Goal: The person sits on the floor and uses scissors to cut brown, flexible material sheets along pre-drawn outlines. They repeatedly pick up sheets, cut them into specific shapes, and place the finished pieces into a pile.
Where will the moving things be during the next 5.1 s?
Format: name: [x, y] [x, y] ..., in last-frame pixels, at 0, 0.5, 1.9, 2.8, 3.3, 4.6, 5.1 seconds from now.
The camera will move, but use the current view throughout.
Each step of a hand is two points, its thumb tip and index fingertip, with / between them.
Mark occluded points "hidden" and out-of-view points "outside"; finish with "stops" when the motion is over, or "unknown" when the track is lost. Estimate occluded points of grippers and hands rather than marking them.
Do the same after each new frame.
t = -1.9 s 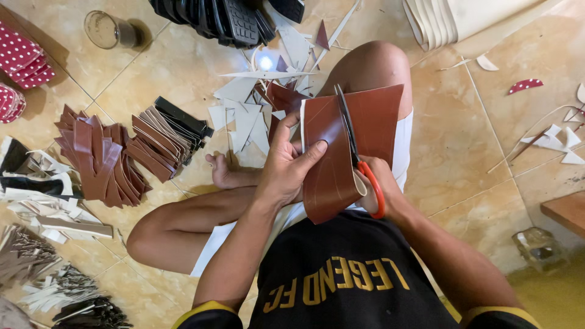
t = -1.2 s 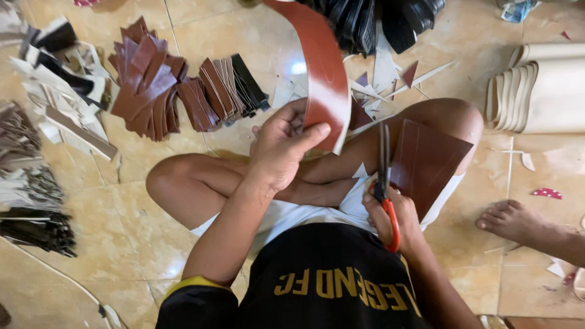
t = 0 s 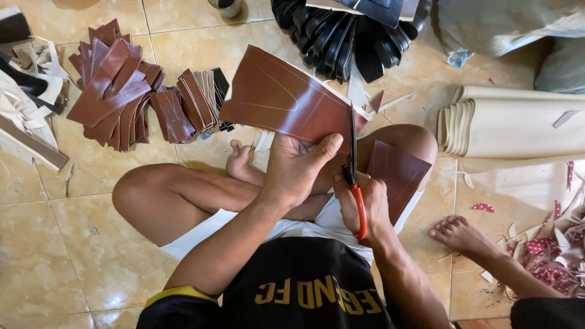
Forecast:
orange-handled scissors: [353, 176] [351, 183] [346, 183] [378, 161] [408, 159] [405, 131] [350, 174]
brown leather piece: [288, 99] [303, 79] [306, 114] [274, 133] [298, 112] [302, 168] [314, 95]
left hand: [338, 139]/[335, 121] [332, 146]/[331, 127] [315, 127]/[316, 105] [261, 132]/[293, 115] [299, 126]/[313, 115] [285, 155]/[320, 142] [304, 127]/[293, 87]
right hand: [336, 177]/[341, 191] [332, 189]/[340, 176] [334, 195]/[337, 205] [346, 165]/[348, 169] [350, 171]/[363, 148] [360, 155]/[373, 147] [326, 179]/[329, 179]

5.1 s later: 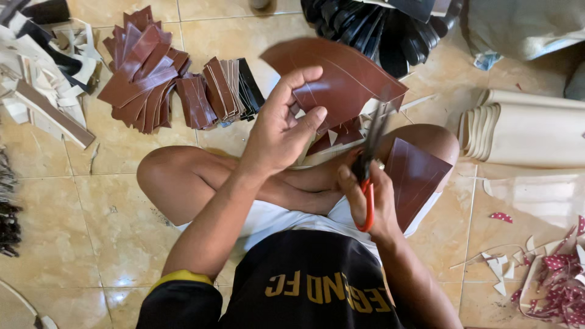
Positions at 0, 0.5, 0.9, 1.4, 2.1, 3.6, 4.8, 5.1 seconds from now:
orange-handled scissors: [366, 166] [342, 174] [344, 175] [346, 169] [347, 161] [348, 193] [355, 180] [357, 150]
brown leather piece: [336, 82] [337, 67] [335, 71] [343, 83] [333, 96] [332, 165] [343, 142] [352, 150]
left hand: [324, 114]/[316, 72] [330, 140]/[333, 64] [329, 142]/[330, 72] [327, 134]/[333, 69] [323, 123]/[324, 77] [302, 162]/[322, 79] [330, 134]/[317, 78] [341, 148]/[330, 93]
right hand: [341, 170]/[343, 171] [323, 183]/[334, 172] [330, 184]/[332, 190] [328, 179]/[334, 175] [332, 186]/[332, 181] [351, 217]/[351, 227] [338, 198]/[333, 210] [331, 181]/[332, 166]

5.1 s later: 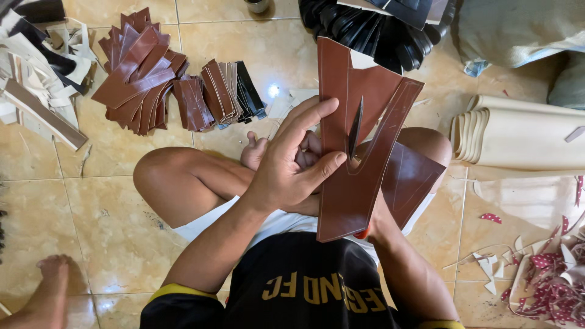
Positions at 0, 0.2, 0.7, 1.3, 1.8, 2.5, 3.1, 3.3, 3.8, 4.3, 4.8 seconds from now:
orange-handled scissors: [355, 160] [351, 158] [351, 156] [346, 164] [352, 164] [377, 161] [362, 174] [339, 190] [335, 182] [338, 185] [346, 187]
brown leather piece: [354, 160] [344, 173] [349, 188] [341, 194] [348, 204] [316, 179] [274, 113] [293, 95] [306, 101] [310, 103] [312, 110]
left hand: [343, 158]/[333, 105] [339, 154]/[331, 105] [340, 149]/[332, 92] [332, 145]/[321, 93] [338, 160]/[330, 105] [293, 181]/[290, 156] [293, 120]/[291, 105] [294, 114]/[292, 100] [304, 116]/[305, 109] [307, 118]/[308, 113] [310, 123]/[314, 113]
right hand: [330, 190]/[330, 174] [345, 170]/[335, 171] [329, 182]/[327, 167] [328, 180]/[326, 165] [331, 188]/[323, 173] [392, 164]/[348, 166] [341, 178]/[340, 167] [326, 199]/[330, 202] [321, 190]/[327, 198] [324, 190]/[335, 211] [334, 197]/[341, 205]

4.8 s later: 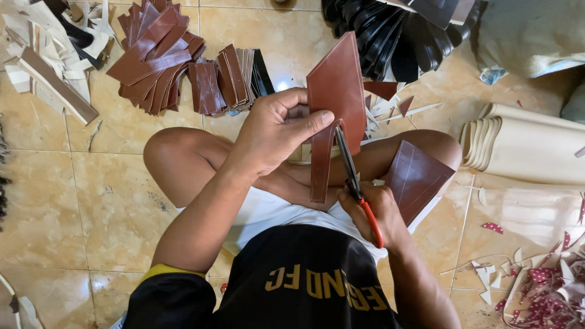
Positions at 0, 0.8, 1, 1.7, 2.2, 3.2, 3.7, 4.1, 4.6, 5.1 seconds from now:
orange-handled scissors: [355, 186] [361, 186] [375, 190] [459, 204] [461, 161] [366, 186] [360, 182] [359, 182] [360, 177] [358, 174]
brown leather piece: [335, 102] [120, 45] [127, 67] [152, 66] stops
brown leather piece: [417, 179] [417, 179] [417, 179] [399, 191] [337, 140] [359, 77] [380, 85] [378, 80] [378, 87] [357, 90]
left hand: [327, 117]/[331, 108] [138, 56]/[141, 48] [140, 77]/[135, 74] [382, 183]/[391, 155] [336, 172]/[352, 138] [339, 114]/[301, 72] [352, 135]/[359, 86] [350, 138]/[353, 88] [352, 141]/[355, 91] [348, 130]/[353, 75]
right hand: [342, 195]/[348, 203] [349, 196]/[359, 206] [366, 202]/[371, 211] [422, 203]/[424, 199] [413, 167]/[410, 163] [347, 188]/[343, 201] [341, 187]/[348, 183] [343, 185]/[346, 206] [346, 185]/[343, 180] [343, 194]/[341, 191]

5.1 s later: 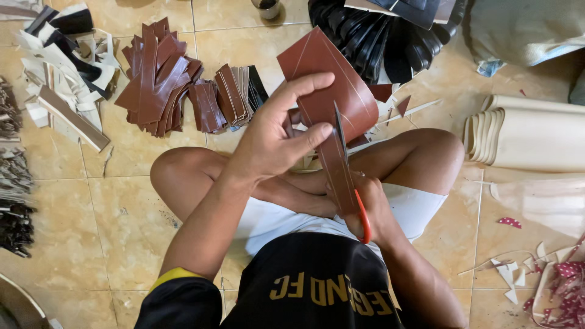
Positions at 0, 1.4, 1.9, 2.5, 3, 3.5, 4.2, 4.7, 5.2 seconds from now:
orange-handled scissors: [349, 174] [364, 215] [370, 208] [360, 189] [355, 172] [357, 163] [357, 184] [348, 182] [349, 184]
brown leather piece: [331, 91] [363, 139] [354, 129] [348, 137] [349, 163] [356, 177] [258, 89] [310, 88] [313, 86]
left hand: [328, 130]/[326, 77] [321, 187]/[332, 126] [330, 185]/[325, 118] [338, 150]/[325, 100] [339, 149]/[330, 103] [346, 153]/[339, 111] [296, 123]/[294, 107] [331, 146]/[322, 98] [327, 138]/[320, 96]
right hand: [336, 194]/[334, 192] [362, 240]/[361, 244] [359, 241]/[347, 230] [339, 217]/[339, 202] [346, 182]/[338, 182] [338, 177]/[338, 168] [342, 193]/[346, 207] [331, 189]/[338, 184] [333, 190]/[340, 210]

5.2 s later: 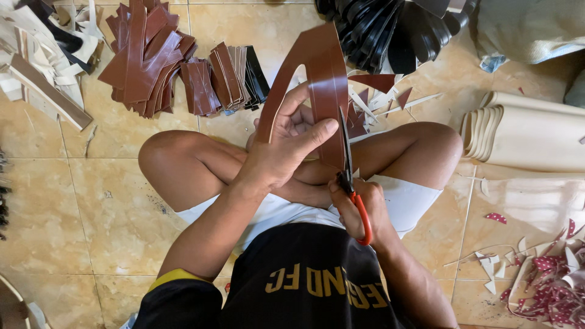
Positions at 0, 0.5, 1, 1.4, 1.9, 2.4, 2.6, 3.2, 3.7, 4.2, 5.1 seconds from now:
orange-handled scissors: [349, 178] [356, 166] [346, 179] [358, 171] [358, 166] [349, 168] [361, 171] [350, 169] [353, 164] [388, 170] [333, 178]
brown leather piece: [320, 73] [325, 71] [306, 94] [328, 119] [332, 138] [332, 161] [295, 113] [303, 99] [303, 100] [330, 141] [299, 102]
left hand: [332, 130]/[326, 84] [346, 150]/[340, 96] [318, 124]/[306, 76] [336, 142]/[326, 84] [331, 130]/[327, 102] [336, 134]/[332, 91] [288, 77]/[286, 62] [338, 125]/[335, 108] [344, 133]/[340, 111] [323, 164]/[329, 133] [297, 122]/[289, 83]
right hand: [333, 183]/[339, 204] [338, 177]/[343, 190] [336, 195]/[345, 204] [336, 193]/[335, 175] [339, 184]/[337, 168] [332, 184]/[339, 192] [348, 177]/[347, 200] [332, 178]/[339, 166] [339, 173]/[343, 183] [361, 171]/[364, 159] [323, 189]/[329, 191]

